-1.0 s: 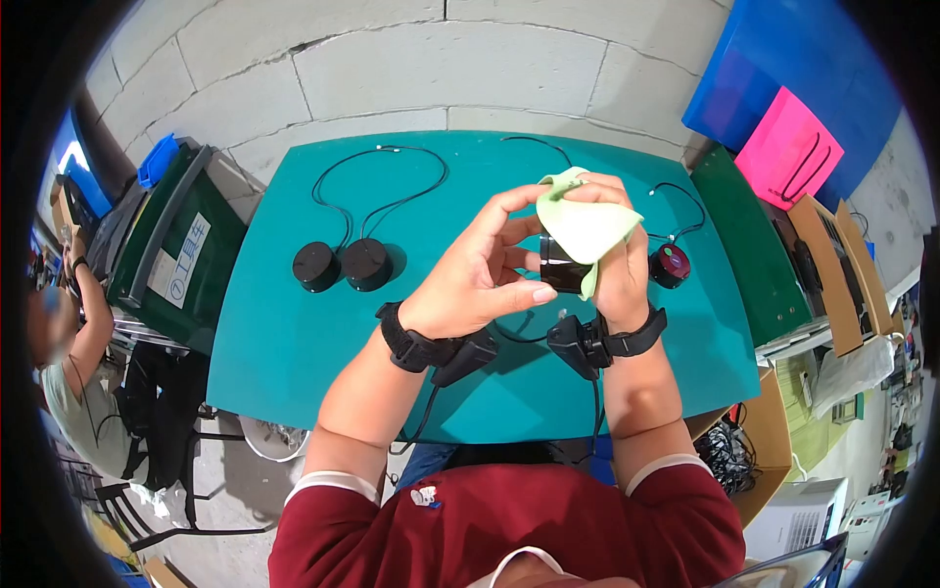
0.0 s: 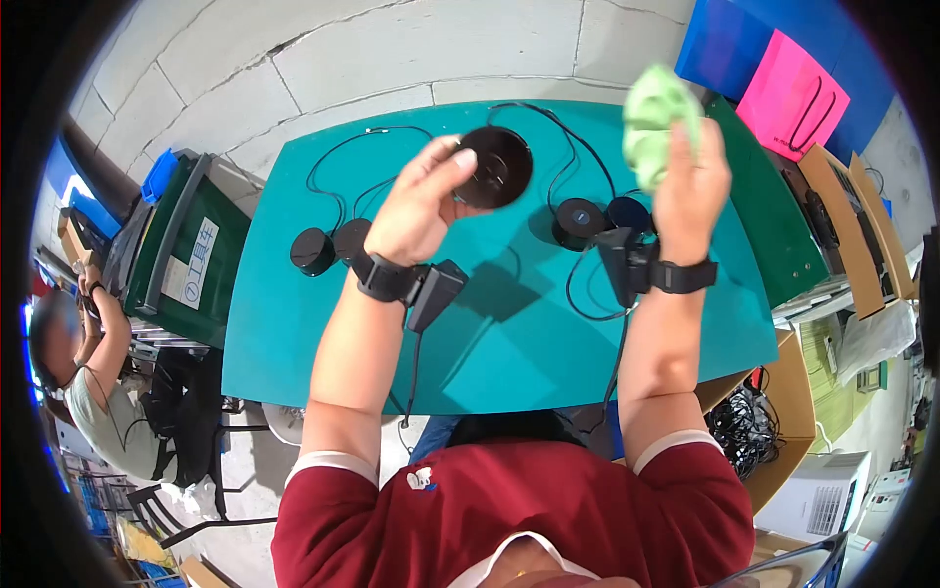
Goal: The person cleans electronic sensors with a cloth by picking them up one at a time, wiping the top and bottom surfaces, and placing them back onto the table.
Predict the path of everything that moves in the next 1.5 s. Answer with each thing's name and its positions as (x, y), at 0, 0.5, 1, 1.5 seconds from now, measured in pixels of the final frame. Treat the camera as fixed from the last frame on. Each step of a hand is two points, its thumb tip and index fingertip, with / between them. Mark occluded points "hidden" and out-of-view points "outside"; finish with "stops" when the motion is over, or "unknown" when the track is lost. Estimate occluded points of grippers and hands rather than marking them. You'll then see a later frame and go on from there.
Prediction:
round black sensor with cable: (492, 168) (441, 33) (434, 122) (512, 227)
light green cloth: (658, 123) (832, 256) (821, 272) (826, 290)
left hand: (470, 154)/(483, 145) (415, 27)/(432, 25) (413, 115)/(428, 108) (506, 213)/(507, 212)
right hand: (675, 124)/(669, 125) (858, 256)/(862, 254) (869, 304)/(869, 273) (875, 333)/(885, 304)

